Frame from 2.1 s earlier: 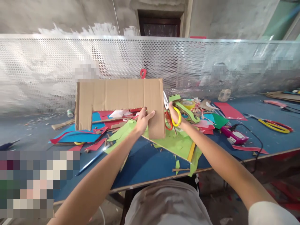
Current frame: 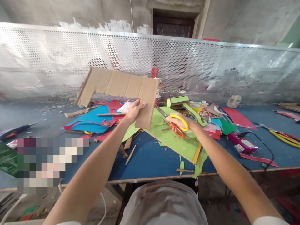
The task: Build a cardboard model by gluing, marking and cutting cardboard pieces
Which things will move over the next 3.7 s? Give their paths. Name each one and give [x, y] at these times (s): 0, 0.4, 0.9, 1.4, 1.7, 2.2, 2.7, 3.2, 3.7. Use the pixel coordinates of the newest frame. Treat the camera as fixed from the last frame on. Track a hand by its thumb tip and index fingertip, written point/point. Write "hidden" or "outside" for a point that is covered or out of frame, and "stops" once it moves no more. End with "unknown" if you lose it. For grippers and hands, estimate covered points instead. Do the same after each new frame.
brown notched cardboard sheet: [120, 86] [123, 92] [121, 90] [123, 90] [130, 93] [132, 101] [134, 107] stops
scissors with yellow and orange handles: [173, 122] [167, 131] [169, 134] stops
green cardboard model with hexagonal base and long stem: [184, 104] [184, 104] [184, 104] [184, 104] [184, 104] [184, 104] [184, 103] [185, 101] [186, 89]
left hand: [148, 104]/[144, 103] [152, 105]/[148, 105] [154, 104]/[150, 105] [156, 103]/[152, 104] [157, 109]/[154, 104] [159, 116]/[153, 113] [161, 120]/[155, 118] [161, 122]/[154, 121] [154, 113]/[147, 115]
right hand: [161, 120]/[165, 122] [162, 130]/[165, 127] [159, 129]/[164, 129] [154, 128]/[161, 128] [156, 127]/[162, 128] [190, 113]/[192, 109] [193, 112]/[192, 107] [193, 113]/[193, 107] [193, 106]/[194, 99]

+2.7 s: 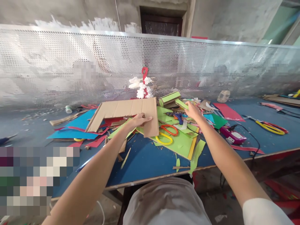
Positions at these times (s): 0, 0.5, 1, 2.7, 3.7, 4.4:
green cardboard model with hexagonal base and long stem: [177, 101] [178, 99] [177, 87] [146, 91] [159, 89] [148, 101]
left hand: [155, 119]/[149, 118] [155, 122]/[148, 121] [148, 113]/[140, 116] [135, 98]/[128, 95] [147, 113]/[139, 113] [147, 121]/[145, 115]
right hand: [186, 109]/[185, 104] [186, 110]/[186, 104] [185, 103]/[186, 97] [197, 92]/[191, 96] [155, 85]/[159, 85] [146, 99]/[147, 97]

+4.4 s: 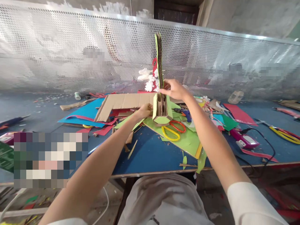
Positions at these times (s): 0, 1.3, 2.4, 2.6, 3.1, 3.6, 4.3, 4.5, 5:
left hand: [155, 115]/[152, 109] [153, 117]/[157, 112] [160, 101]/[156, 95] [161, 101]/[156, 96] [162, 100]/[156, 96] [162, 101]/[157, 97] stops
right hand: [156, 92]/[157, 90] [155, 94]/[155, 91] [158, 95]/[157, 92] [158, 95]/[157, 92] [158, 94]/[156, 90] [158, 94]/[156, 92] [157, 95]/[156, 92] [160, 89]/[160, 90] [187, 102]/[187, 104]

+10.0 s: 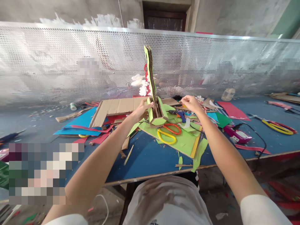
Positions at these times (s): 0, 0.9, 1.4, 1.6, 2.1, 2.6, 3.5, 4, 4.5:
green cardboard model with hexagonal base and long stem: [154, 97] [154, 97] [149, 93] [145, 90] [142, 89] [142, 90] stops
left hand: [155, 103]/[150, 101] [156, 103]/[150, 101] [149, 95]/[146, 96] [144, 92]/[143, 95] [141, 91]/[141, 94] [142, 91]/[143, 95] stops
right hand: [181, 100]/[181, 102] [176, 112]/[175, 114] [167, 118]/[167, 119] [162, 122]/[162, 121] [159, 125]/[160, 122] [163, 132]/[165, 128] [182, 116]/[179, 108] [194, 116]/[195, 102] unknown

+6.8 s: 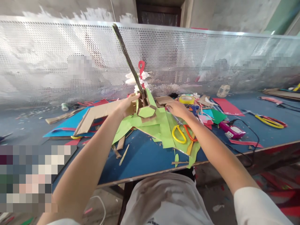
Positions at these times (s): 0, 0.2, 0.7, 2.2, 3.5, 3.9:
green cardboard model with hexagonal base and long stem: [142, 92] [145, 94] [148, 97] stops
pink pen: hidden [167, 109] [167, 107] [160, 107] [161, 105] [159, 105]
right hand: [168, 107]/[164, 107] [171, 111]/[167, 110] [169, 110]/[167, 110] [156, 109]/[156, 107] [156, 106]/[154, 104] [155, 105]/[154, 104]

